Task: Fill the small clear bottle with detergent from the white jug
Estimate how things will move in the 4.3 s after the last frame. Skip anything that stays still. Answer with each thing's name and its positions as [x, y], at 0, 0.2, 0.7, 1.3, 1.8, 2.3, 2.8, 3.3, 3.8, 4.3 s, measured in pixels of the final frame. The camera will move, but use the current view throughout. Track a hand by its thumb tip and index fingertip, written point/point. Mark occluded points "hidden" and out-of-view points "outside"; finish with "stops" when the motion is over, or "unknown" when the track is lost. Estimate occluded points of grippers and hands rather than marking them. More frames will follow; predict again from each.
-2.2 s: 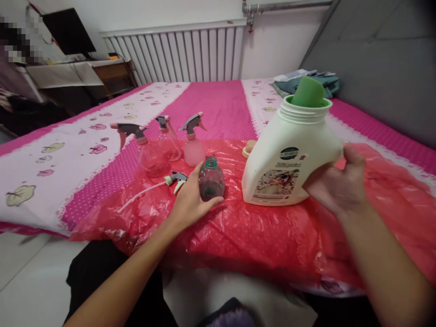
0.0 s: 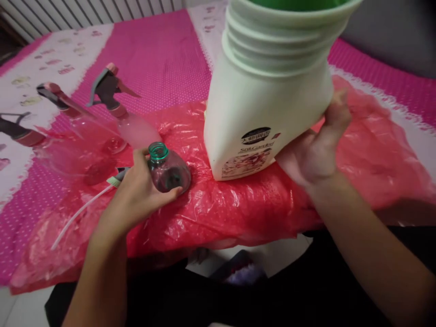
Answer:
white detergent jug with green spout: [267, 95] [272, 97] [264, 109] [268, 103] stops
small clear bottle with green neck: [168, 171] [168, 171] [169, 170] [172, 171] [179, 170] stops
left hand: [181, 187]/[156, 155] [181, 186]/[157, 153] [177, 192]/[157, 156] [179, 191]/[167, 155] [193, 192]/[176, 155] [189, 185]/[177, 154] stops
right hand: [341, 82]/[277, 81] [347, 84]/[277, 85] [367, 90]/[270, 102] [364, 88]/[278, 96] [373, 100]/[280, 109] [366, 95]/[282, 104] [369, 95]/[287, 94] [360, 96]/[284, 89] [357, 98]/[288, 94] [357, 96]/[284, 92]

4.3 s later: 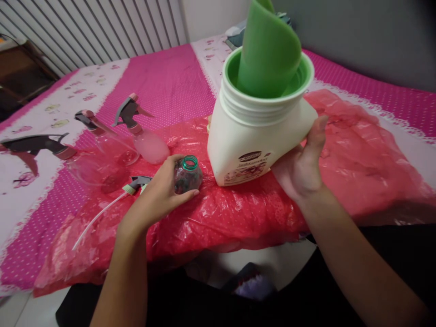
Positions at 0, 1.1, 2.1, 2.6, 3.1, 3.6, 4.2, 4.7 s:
white detergent jug with green spout: [258, 118] [258, 117] [305, 128] [307, 131] [308, 134] [309, 137] [300, 142] [305, 133]
small clear bottle with green neck: [188, 175] [188, 175] [188, 177] [174, 184] [180, 183] [184, 183] [191, 184] [182, 183]
left hand: [197, 190]/[187, 160] [198, 189]/[186, 160] [199, 189]/[190, 159] [186, 198]/[177, 169] [196, 197]/[185, 161] [183, 164]/[188, 172] [189, 166]/[193, 172] [180, 163]/[185, 174]
right hand: [325, 110]/[270, 109] [326, 112]/[267, 105] [322, 134]/[324, 77] unknown

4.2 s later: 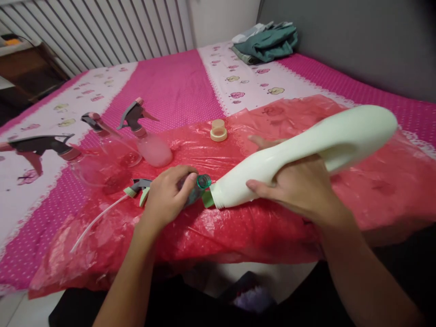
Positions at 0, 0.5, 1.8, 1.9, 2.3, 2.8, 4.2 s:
white detergent jug with green spout: [307, 153] [312, 145] [301, 152] [299, 151] [299, 149] [302, 148] [294, 147]
small clear bottle with green neck: [193, 190] [184, 188] stops
left hand: [192, 172]/[196, 177] [184, 168]/[188, 179] [186, 168]/[192, 175] [186, 168]/[192, 174] [185, 167]/[192, 168] [185, 168]/[191, 171] [182, 169]/[188, 171]
right hand: [251, 175]/[258, 143] [281, 150]/[303, 94] [268, 164]/[273, 123] [267, 162]/[272, 120] [265, 159]/[285, 102] [265, 160]/[271, 130] [260, 160]/[272, 172]

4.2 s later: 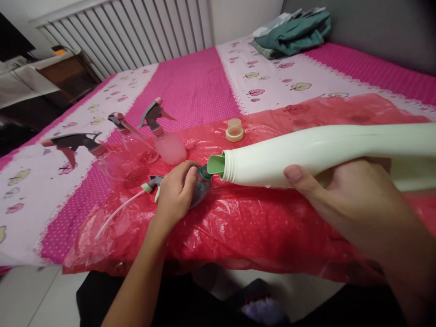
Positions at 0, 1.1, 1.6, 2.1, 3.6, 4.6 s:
white detergent jug with green spout: [327, 150] [329, 143] [331, 148] [330, 145] [331, 139] [332, 138]
right hand: [283, 164]/[295, 177] [287, 165]/[296, 135] [286, 170]/[304, 128] [286, 160]/[295, 150] [284, 153]/[298, 138] [286, 150]/[297, 135]

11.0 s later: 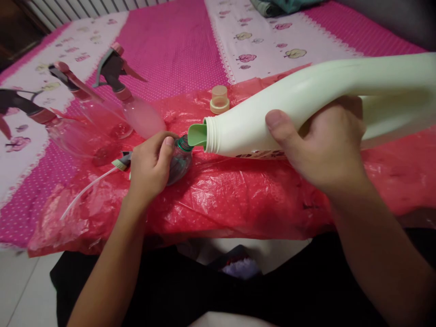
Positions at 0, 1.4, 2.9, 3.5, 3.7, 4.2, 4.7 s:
left hand: [173, 136]/[180, 144] [175, 135]/[176, 142] [175, 137]/[171, 141] [174, 137]/[173, 141] stops

